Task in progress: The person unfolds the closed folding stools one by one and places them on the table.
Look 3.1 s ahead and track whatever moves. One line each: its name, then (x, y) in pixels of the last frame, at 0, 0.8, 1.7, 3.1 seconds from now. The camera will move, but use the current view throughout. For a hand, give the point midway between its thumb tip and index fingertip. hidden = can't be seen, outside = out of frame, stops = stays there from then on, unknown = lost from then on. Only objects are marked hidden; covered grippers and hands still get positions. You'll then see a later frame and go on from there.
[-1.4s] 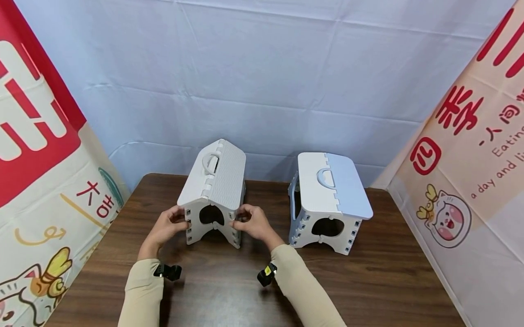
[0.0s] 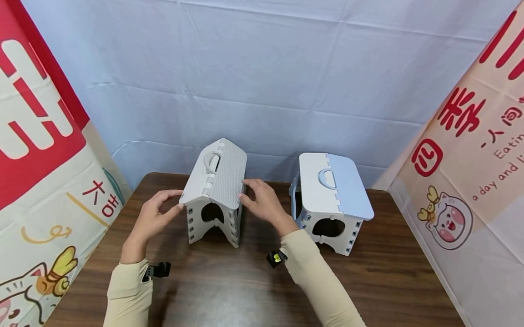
left hand: (189, 199) (205, 191) (207, 189) (211, 194)
right hand: (246, 188) (227, 183) (222, 183) (224, 186)

